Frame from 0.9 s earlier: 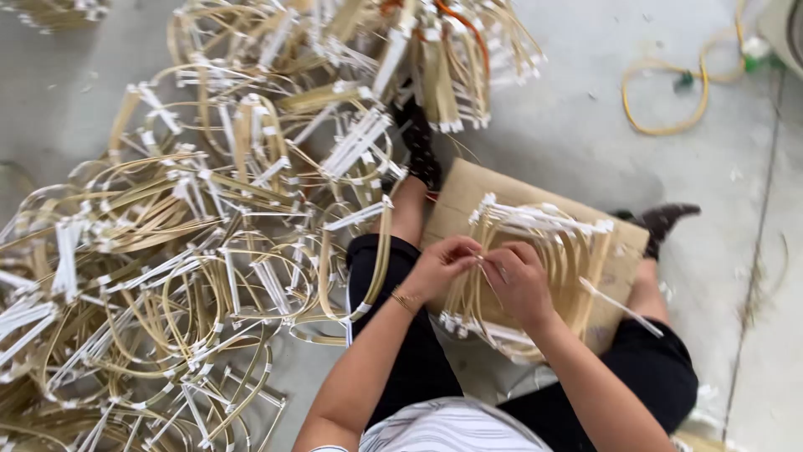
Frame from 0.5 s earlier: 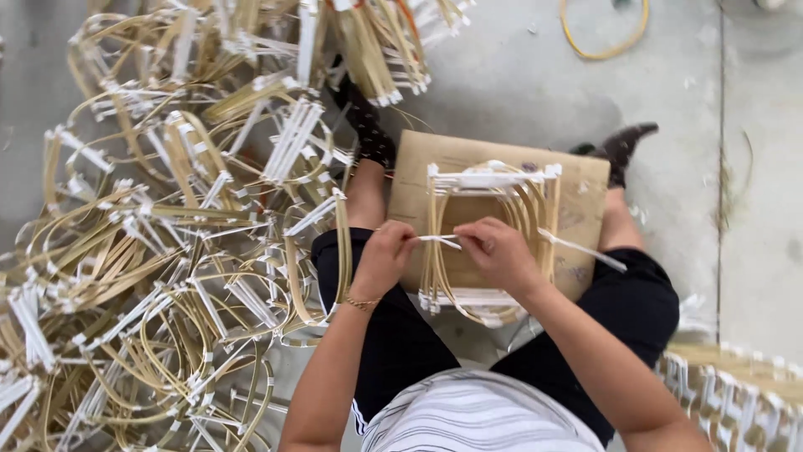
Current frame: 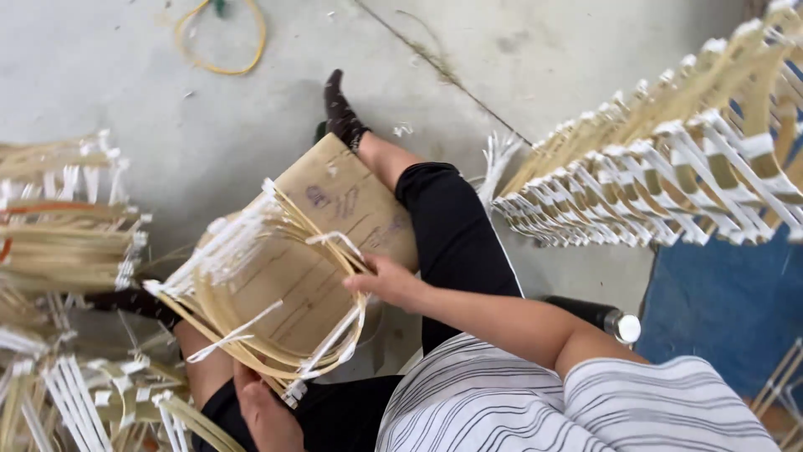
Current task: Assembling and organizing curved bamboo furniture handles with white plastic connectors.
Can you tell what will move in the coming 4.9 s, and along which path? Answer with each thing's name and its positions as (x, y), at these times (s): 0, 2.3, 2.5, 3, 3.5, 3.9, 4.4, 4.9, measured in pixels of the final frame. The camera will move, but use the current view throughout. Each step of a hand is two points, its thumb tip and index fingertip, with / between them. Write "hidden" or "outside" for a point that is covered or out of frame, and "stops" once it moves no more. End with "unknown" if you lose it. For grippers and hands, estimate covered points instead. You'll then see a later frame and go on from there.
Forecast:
tied bundle of bamboo handles: (263, 289) (349, 250) stops
curved bamboo handle with white crossbar: hidden outside outside (288, 303) (256, 314) stops
left hand: (254, 377)/(250, 341) outside outside (289, 356)/(263, 342) outside outside outside outside
right hand: (348, 283)/(344, 260) outside (308, 416)/(241, 380) (354, 259)/(351, 270) (350, 244)/(345, 221) (367, 256)/(357, 249) (353, 290)/(346, 286) (349, 292)/(340, 287)

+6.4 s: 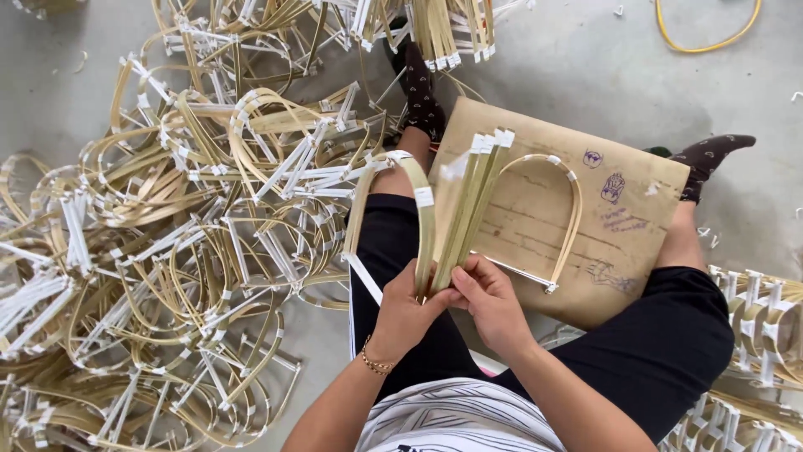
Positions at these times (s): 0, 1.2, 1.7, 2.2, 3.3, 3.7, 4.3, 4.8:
curved bamboo handle with white crossbar: (474, 207) (490, 271) (623, 250) (559, 259) (530, 215) (539, 201) stops
small bunch of bamboo handles: (395, 226) (399, 276) (270, 258) (316, 217) stops
curved bamboo handle with white crossbar: hidden hidden hidden hidden hidden hidden (267, 255) (475, 216)
left hand: (459, 296)/(448, 273) (469, 338)/(462, 312) (299, 252)/(299, 252) (482, 244)/(482, 227) (478, 215)/(474, 197) (461, 230)/(457, 214) (277, 268)/(277, 266) (424, 201)/(432, 194)
right hand: (461, 272)/(453, 274) (465, 324)/(458, 301) (673, 298)/(643, 304) (671, 237)/(637, 254) (562, 248)/(585, 225) (577, 244)/(606, 218) (572, 252)/(583, 222) (537, 255)/(525, 245)

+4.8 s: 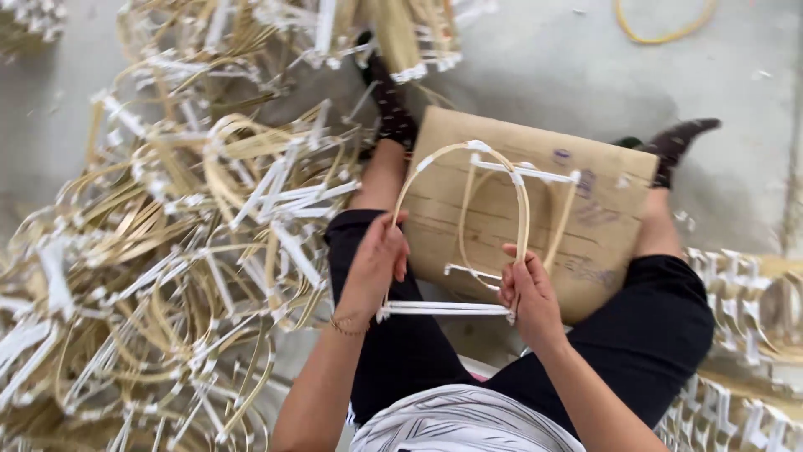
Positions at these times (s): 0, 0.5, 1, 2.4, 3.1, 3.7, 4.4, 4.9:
curved bamboo handle with white crossbar: (454, 232) (516, 228) (512, 225) (507, 222) hidden hidden hidden hidden
curved bamboo handle with white crossbar: hidden hidden hidden (475, 253) (527, 215) (532, 210) stops
curved bamboo handle with white crossbar: (251, 169) (251, 169) (251, 169) (251, 169) (251, 169) (251, 169) (260, 158) (356, 205)
curved bamboo handle with white crossbar: hidden hidden hidden hidden hidden hidden (255, 160) (345, 203)
left hand: (396, 228)/(406, 217) (473, 229)/(454, 197) (465, 225)/(459, 195) (391, 195)/(410, 217) (466, 203)/(462, 169) (478, 198)/(471, 165) (281, 204)/(270, 198) (356, 295)/(354, 290)
right hand: (520, 266)/(509, 255) (562, 270)/(576, 242) (554, 257)/(570, 236) (549, 292)/(525, 259) (549, 260)/(583, 231) (564, 245)/(593, 217) (593, 266)/(615, 237) (539, 240)/(496, 230)

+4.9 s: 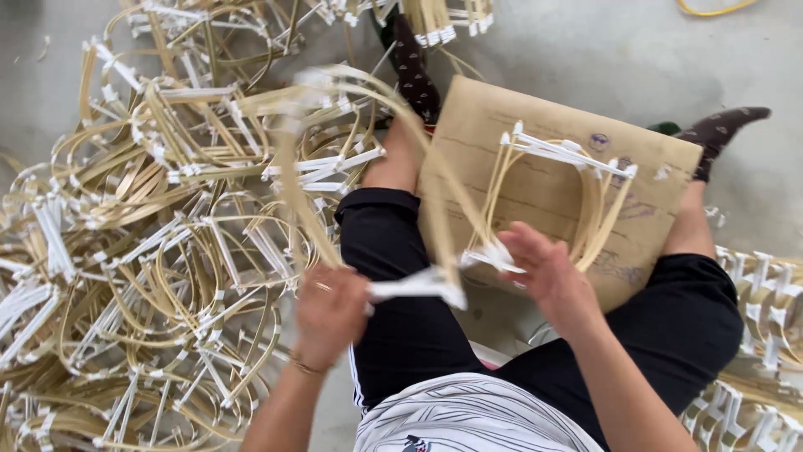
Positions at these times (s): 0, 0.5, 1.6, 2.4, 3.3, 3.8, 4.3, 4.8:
curved bamboo handle with white crossbar: (370, 195) (545, 224) (558, 242) (563, 211) (551, 220) stops
curved bamboo handle with white crossbar: (358, 188) (256, 161) hidden hidden hidden hidden hidden hidden
curved bamboo handle with white crossbar: hidden hidden (324, 151) (324, 151) (324, 151) (332, 161) (324, 174) (325, 163)
left hand: (364, 287)/(363, 282) (323, 235)/(306, 223) (519, 246)/(498, 195) (482, 219)/(481, 181) (354, 187)/(342, 163) (334, 200)/(321, 173) (320, 215)/(314, 190) (339, 204)/(335, 193)
right hand: (562, 243)/(516, 226) (614, 315)/(587, 308) (605, 301)/(604, 271) (591, 269)/(602, 243) (623, 282)/(641, 259) (614, 285)/(627, 261) (565, 287)/(571, 263) (577, 292)/(577, 270)

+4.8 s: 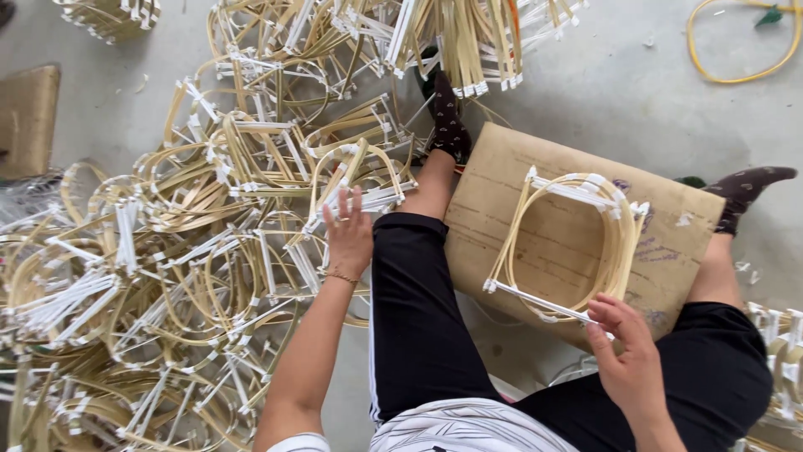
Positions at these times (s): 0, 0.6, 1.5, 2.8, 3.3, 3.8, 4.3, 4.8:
curved bamboo handle with white crossbar: (358, 182) (355, 169) (370, 294) (457, 203) (544, 257) (570, 280) (586, 230) (574, 247)
curved bamboo handle with white crossbar: (349, 180) (345, 165) (335, 249) (256, 249) (354, 117) stops
left hand: (365, 221)/(363, 211) (378, 212)/(378, 192) (374, 254)/(399, 220) (231, 361)/(234, 336) (474, 251)/(467, 216) (493, 253)/(483, 220) (514, 226)/(516, 191) (509, 245)/(506, 210)
right hand: (589, 325)/(591, 303) (591, 331)/(589, 314) (457, 352)/(474, 269) (504, 257)/(504, 232) (572, 312)/(578, 292) (591, 331)/(628, 302) (608, 280)/(652, 251) (601, 296)/(639, 267)

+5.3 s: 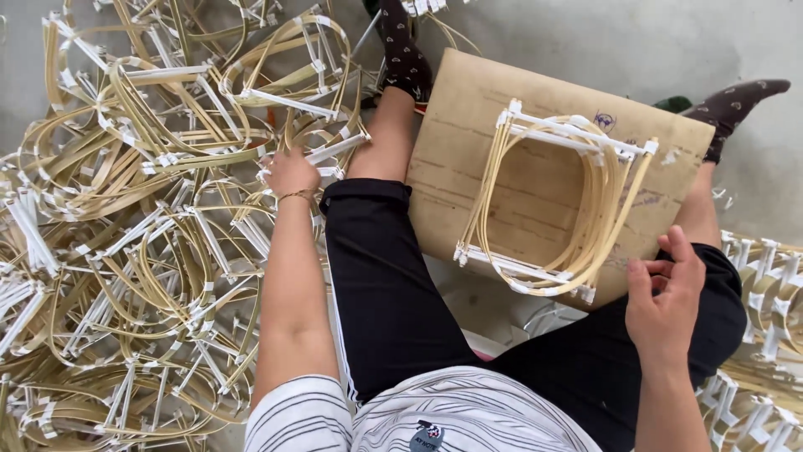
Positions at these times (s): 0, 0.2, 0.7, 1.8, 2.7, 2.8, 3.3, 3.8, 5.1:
curved bamboo handle with white crossbar: (324, 144) (337, 144) (294, 71) (549, 226) (574, 201) (574, 201) (574, 201) (574, 201) hidden
curved bamboo handle with white crossbar: hidden hidden hidden (330, 150) (330, 150) (330, 150) (356, 121) (577, 223) (591, 186)
left hand: (307, 165)/(298, 150) (324, 154)/(315, 151) (304, 115)/(294, 112) (470, 244)/(457, 206) (481, 195)/(472, 160) (402, 180)/(399, 168) (318, 172)/(285, 137) (497, 179)/(490, 138) (511, 159)/(503, 127)
right hand: (634, 263)/(675, 231) (623, 267)/(655, 235) (617, 283)/(638, 249) (590, 293)/(634, 256) (603, 265)/(633, 234) (631, 275)/(664, 241) (591, 282)/(619, 238) (626, 281)/(609, 261) (619, 225)/(652, 193)

